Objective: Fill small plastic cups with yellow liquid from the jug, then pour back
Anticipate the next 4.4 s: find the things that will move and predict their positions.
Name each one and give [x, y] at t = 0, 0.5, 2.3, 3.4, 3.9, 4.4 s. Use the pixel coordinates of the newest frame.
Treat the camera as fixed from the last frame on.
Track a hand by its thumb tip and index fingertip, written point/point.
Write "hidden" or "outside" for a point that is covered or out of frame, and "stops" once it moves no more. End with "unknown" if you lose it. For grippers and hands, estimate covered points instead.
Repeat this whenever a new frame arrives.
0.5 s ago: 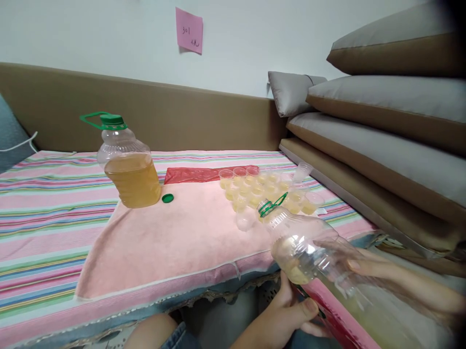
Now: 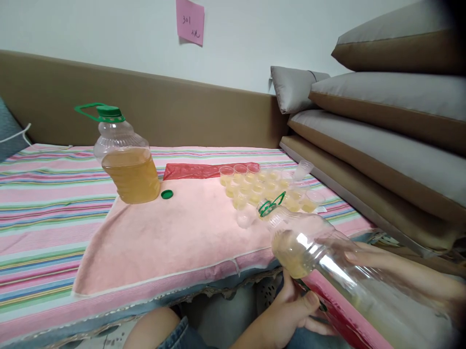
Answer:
large clear uncapped jug with green handle: [342, 279] [339, 273] [330, 264] [328, 262] [328, 259] [316, 249]
left hand: [317, 299]/[305, 258] [311, 291]/[310, 261] [307, 281]/[317, 254] [308, 284]/[320, 256] [309, 280]/[312, 255] [305, 275]/[292, 236]
right hand: [338, 252]/[315, 242] [332, 244]/[313, 242] [327, 238]/[309, 240] [324, 236]/[310, 243] unknown

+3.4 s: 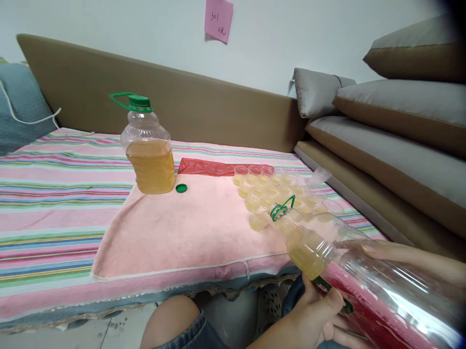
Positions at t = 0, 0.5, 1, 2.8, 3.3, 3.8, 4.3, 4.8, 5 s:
large clear uncapped jug with green handle: [364, 277] [361, 273] [350, 259] [138, 187] stops
small clear plastic cup: [258, 219] [258, 219] [258, 219] [258, 219] [258, 219] [264, 218] [270, 218] [273, 213] [273, 213]
left hand: [336, 297]/[342, 268] [335, 293]/[333, 266] [338, 287]/[316, 243] [220, 243]/[206, 214] [257, 227]/[245, 219] [267, 224]/[257, 217] [273, 225]/[262, 217] [271, 220]/[256, 216] [277, 219]/[260, 215]

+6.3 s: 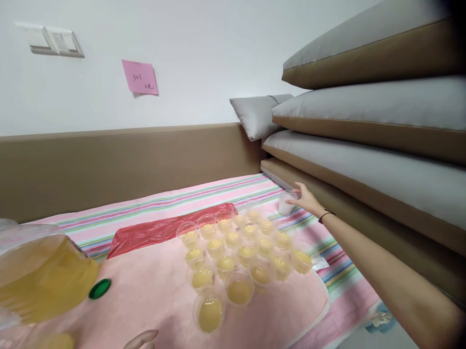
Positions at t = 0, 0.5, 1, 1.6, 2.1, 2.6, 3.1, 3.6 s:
large clear uncapped jug with green handle: [25, 332] [25, 332] [25, 332] [25, 332] [25, 332] [25, 332] [25, 332] outside
small clear plastic cup: [289, 200] [290, 200] [283, 185] outside outside outside outside outside
right hand: [285, 201]/[294, 183] [288, 199]/[297, 180] [282, 186]/[290, 159] outside/[121, 307] outside/[133, 327] outside/[128, 338] outside outside/[7, 337]

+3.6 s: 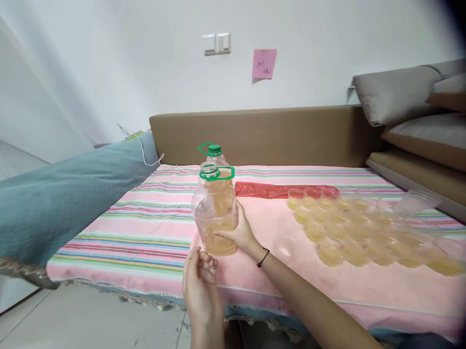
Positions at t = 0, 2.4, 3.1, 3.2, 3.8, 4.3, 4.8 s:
large clear uncapped jug with green handle: [216, 212] [455, 334] [436, 327] [435, 326] [424, 315] [423, 312] [420, 308]
left hand: [200, 247]/[200, 252] [300, 255]/[275, 231] [355, 281]/[345, 278] [354, 279]/[345, 277] [349, 276]/[348, 273] [349, 277]/[352, 277] [348, 276]/[352, 280]
right hand: [213, 234]/[232, 198] outside/[445, 262] unknown

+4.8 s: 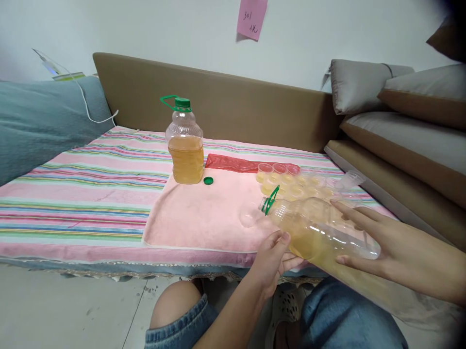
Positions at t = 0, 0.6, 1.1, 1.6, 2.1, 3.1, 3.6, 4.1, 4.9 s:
right hand: [335, 253]/[329, 200] [330, 249]/[325, 198] [332, 249]/[327, 199] [333, 250]/[327, 200] [333, 249]/[327, 198] [334, 248]/[328, 198] [333, 248]/[328, 197] [334, 248]/[328, 198] [328, 243]/[326, 196]

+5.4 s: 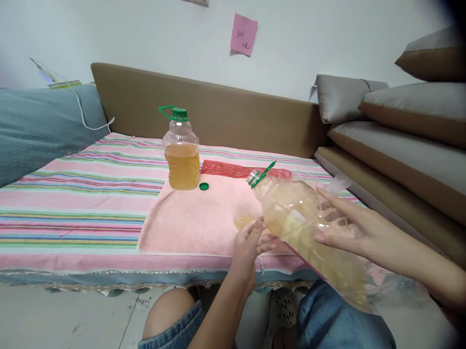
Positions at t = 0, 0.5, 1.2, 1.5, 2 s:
large clear uncapped jug with green handle: [319, 237] [256, 182] [168, 173] [170, 179] [173, 179]
left hand: [262, 217]/[265, 219] [189, 212]/[197, 205] [116, 227]/[123, 222] [117, 228]/[125, 221] [154, 220]/[149, 211]
right hand: [313, 230]/[314, 189] [265, 205]/[268, 151] [173, 203]/[197, 169] [176, 208]/[195, 174] [190, 223]/[201, 192]

